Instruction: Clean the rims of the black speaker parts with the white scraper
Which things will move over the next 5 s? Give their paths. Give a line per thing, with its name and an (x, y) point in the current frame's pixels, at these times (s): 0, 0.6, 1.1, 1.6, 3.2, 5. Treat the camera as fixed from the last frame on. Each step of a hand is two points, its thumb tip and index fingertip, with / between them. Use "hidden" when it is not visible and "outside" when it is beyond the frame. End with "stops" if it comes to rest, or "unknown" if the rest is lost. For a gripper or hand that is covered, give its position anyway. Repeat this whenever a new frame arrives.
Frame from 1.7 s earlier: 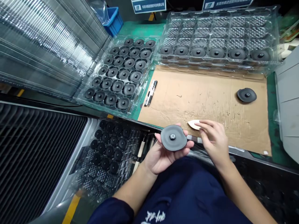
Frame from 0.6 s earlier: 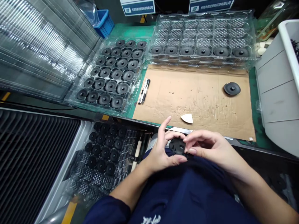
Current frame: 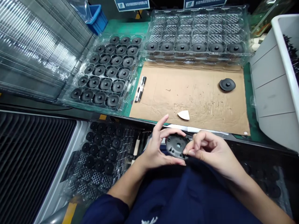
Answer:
black oval speaker part: (178, 146) (185, 146) outside outside hidden hidden
left hand: (186, 169)/(167, 116) (200, 173)/(182, 125) (236, 193)/(250, 182) (229, 178)/(235, 170) unknown
right hand: (189, 153)/(197, 151) (214, 171)/(211, 159) (240, 178)/(227, 180) (239, 174)/(235, 170) (256, 197)/(255, 194) unknown

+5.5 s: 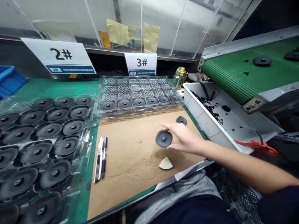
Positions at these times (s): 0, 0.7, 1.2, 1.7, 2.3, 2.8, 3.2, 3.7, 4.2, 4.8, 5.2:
white wedge-shaped scraper: (166, 164) (167, 166) (168, 168) (161, 162) (152, 175) (149, 151) (151, 167) (171, 160) (151, 182) (197, 217) (181, 198)
black oval speaker part: (164, 138) (155, 174) (142, 174) (145, 172) (146, 172) (145, 172) (145, 171) (148, 172) (158, 193) (173, 204) (182, 214)
right hand: (169, 146)/(162, 123) (154, 184)/(148, 150) (166, 170)/(160, 161) (160, 157)/(159, 155) (151, 164)/(148, 165) (150, 153)/(146, 153) (150, 162)/(146, 162) (169, 157)/(166, 156) (166, 189)/(157, 190) (201, 218)/(194, 220) (194, 212)/(181, 211)

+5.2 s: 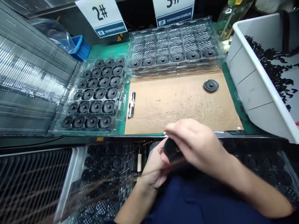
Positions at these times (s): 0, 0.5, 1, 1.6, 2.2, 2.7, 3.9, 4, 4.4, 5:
white wedge-shaped scraper: (166, 134) (166, 126) (181, 136) (151, 135) (164, 127) (174, 122) hidden hidden (179, 128) (157, 141)
black oval speaker part: (174, 151) (170, 143) (160, 134) (159, 131) (170, 144) (169, 142) (162, 142) (161, 142) (157, 135) (155, 134)
left hand: (173, 155)/(177, 138) (165, 144)/(170, 132) (152, 137)/(157, 124) (162, 140)/(157, 124) (167, 147)/(168, 125) (164, 142)/(172, 129) unknown
right hand: (171, 142)/(162, 139) (170, 127)/(164, 124) (181, 135)/(179, 132) (163, 138)/(154, 135) (178, 140)/(168, 137) (181, 128)/(171, 127) (162, 135)/(154, 137) (162, 135)/(153, 135) (180, 126)/(178, 124) (164, 142)/(155, 140)

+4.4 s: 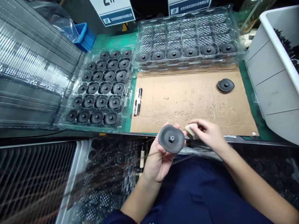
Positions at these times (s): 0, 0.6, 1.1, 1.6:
white wedge-shaped scraper: (191, 130) (175, 147) (194, 120) (195, 120)
black oval speaker part: (171, 139) (169, 137) (169, 139) (183, 145)
left hand: (164, 146)/(169, 127) (172, 143)/(167, 123) (158, 145)/(166, 125) (190, 159)/(179, 136)
right hand: (192, 127)/(188, 126) (181, 147)/(170, 145) (197, 120)/(194, 114) (201, 138)/(199, 126)

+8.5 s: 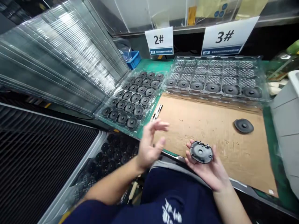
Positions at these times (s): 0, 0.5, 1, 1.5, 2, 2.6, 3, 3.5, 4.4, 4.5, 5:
white wedge-shaped scraper: hidden hidden (204, 148) (204, 148) (204, 148) (204, 148) (204, 148) (204, 148) (197, 157) (199, 156) (197, 160)
black oval speaker part: (201, 152) (194, 142) (193, 150) (189, 167) (184, 180) (187, 191) (187, 176) (186, 160) (175, 151) (175, 152) (177, 158)
left hand: (169, 143)/(165, 125) (198, 156)/(193, 125) (196, 167)/(186, 128) (194, 188)/(180, 139) (188, 199)/(179, 145) (192, 213)/(187, 152) (189, 195)/(184, 145) (183, 162)/(188, 148) (171, 154)/(173, 140) (171, 155)/(172, 141) (173, 164)/(175, 145)
right hand: (212, 144)/(193, 141) (204, 136)/(189, 137) (203, 140)/(183, 145) (198, 155)/(184, 152) (195, 186)/(196, 179) (198, 200)/(206, 191) (204, 183)/(207, 181) (194, 165)/(189, 154) (196, 155)/(194, 151) (197, 154)/(195, 150) (193, 162)/(190, 153)

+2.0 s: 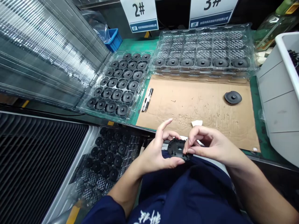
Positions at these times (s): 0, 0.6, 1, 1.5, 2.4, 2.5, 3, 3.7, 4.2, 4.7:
white wedge-shaped scraper: (197, 124) (197, 124) (197, 124) (197, 124) (191, 133) (192, 132) (190, 132) (168, 125) hidden hidden
black oval speaker part: (179, 150) (183, 159) (182, 147) (181, 134) (169, 128) (168, 129) (171, 133) (173, 137) (178, 144) hidden
left hand: (184, 166)/(172, 120) (189, 176)/(180, 126) (184, 162)/(177, 120) (177, 135)/(182, 123) (164, 130)/(166, 119) (164, 131)/(165, 120) (167, 138)/(168, 122) (173, 139)/(172, 123) (181, 137)/(184, 132) unknown
right hand: (190, 152)/(190, 147) (193, 163)/(200, 154) (198, 150)/(201, 147) (188, 137)/(183, 128) (190, 130)/(188, 128) (191, 129)/(188, 127) (187, 133)/(184, 126) (176, 137)/(169, 133) (178, 132)/(168, 130) (175, 119)/(165, 117)

